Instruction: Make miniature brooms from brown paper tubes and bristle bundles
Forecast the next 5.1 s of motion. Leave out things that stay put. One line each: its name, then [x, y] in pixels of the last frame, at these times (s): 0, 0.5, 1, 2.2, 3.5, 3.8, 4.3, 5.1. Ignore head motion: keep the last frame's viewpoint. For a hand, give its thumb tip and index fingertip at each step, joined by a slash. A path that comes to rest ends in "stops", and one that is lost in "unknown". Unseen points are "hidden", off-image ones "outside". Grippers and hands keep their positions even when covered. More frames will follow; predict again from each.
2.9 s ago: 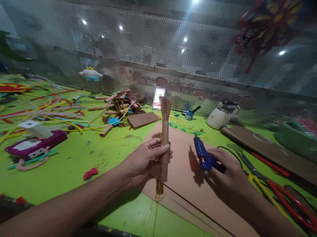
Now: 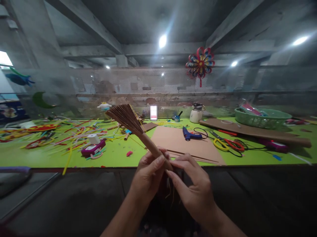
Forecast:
miniature brown paper broom with yellow string: [148, 142] [154, 141] [164, 147] [165, 150] [170, 158] [169, 157] [166, 155] [175, 166]
left hand: [164, 160]/[164, 152] [168, 154]/[170, 148] [170, 157]/[175, 158] [172, 161]/[171, 161] [173, 166]/[175, 164] [173, 167]/[175, 164] [170, 165]/[173, 164] [174, 181]/[179, 186]
right hand: [173, 173]/[169, 166] [171, 168]/[171, 162] [176, 170]/[170, 169] [178, 195]/[176, 186] [185, 195]/[189, 205] [182, 207]/[185, 216] [184, 187]/[185, 197] [192, 135]/[193, 137]

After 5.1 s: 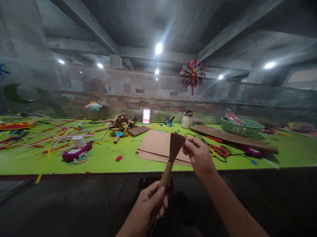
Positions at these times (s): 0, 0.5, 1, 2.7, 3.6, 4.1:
miniature brown paper broom with yellow string: [168, 171] [168, 176] [168, 178] [156, 134] [155, 130] [156, 130]
left hand: [166, 187]/[170, 192] [166, 190]/[171, 196] [166, 193]/[169, 201] [159, 142]/[160, 139] [160, 132]/[159, 135] [159, 129]/[159, 131]
right hand: [185, 141]/[185, 143] [194, 144]/[190, 141] [186, 144]/[185, 138] unknown

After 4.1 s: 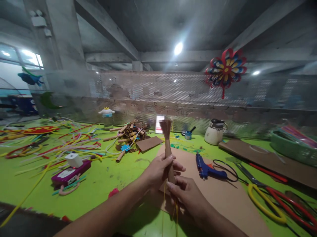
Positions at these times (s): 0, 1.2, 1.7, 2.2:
miniature brown paper broom with yellow string: [169, 155] [165, 161] [172, 164] [172, 161]
left hand: [174, 156]/[173, 158] [169, 159]/[171, 159] [177, 167]/[176, 167] [175, 166]/[171, 168]
right hand: [167, 183]/[167, 190] [165, 211]/[162, 211] outside [184, 179]/[197, 186]

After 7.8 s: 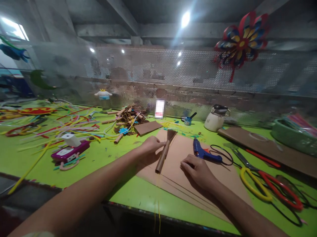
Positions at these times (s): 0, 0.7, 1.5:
miniature brown paper broom with yellow string: [165, 151] [168, 149] [169, 143]
left hand: [169, 143]/[164, 148] [174, 145]/[170, 147] [172, 139]/[172, 141]
right hand: [183, 163]/[183, 170] [182, 161]/[182, 166] [161, 168]/[163, 177]

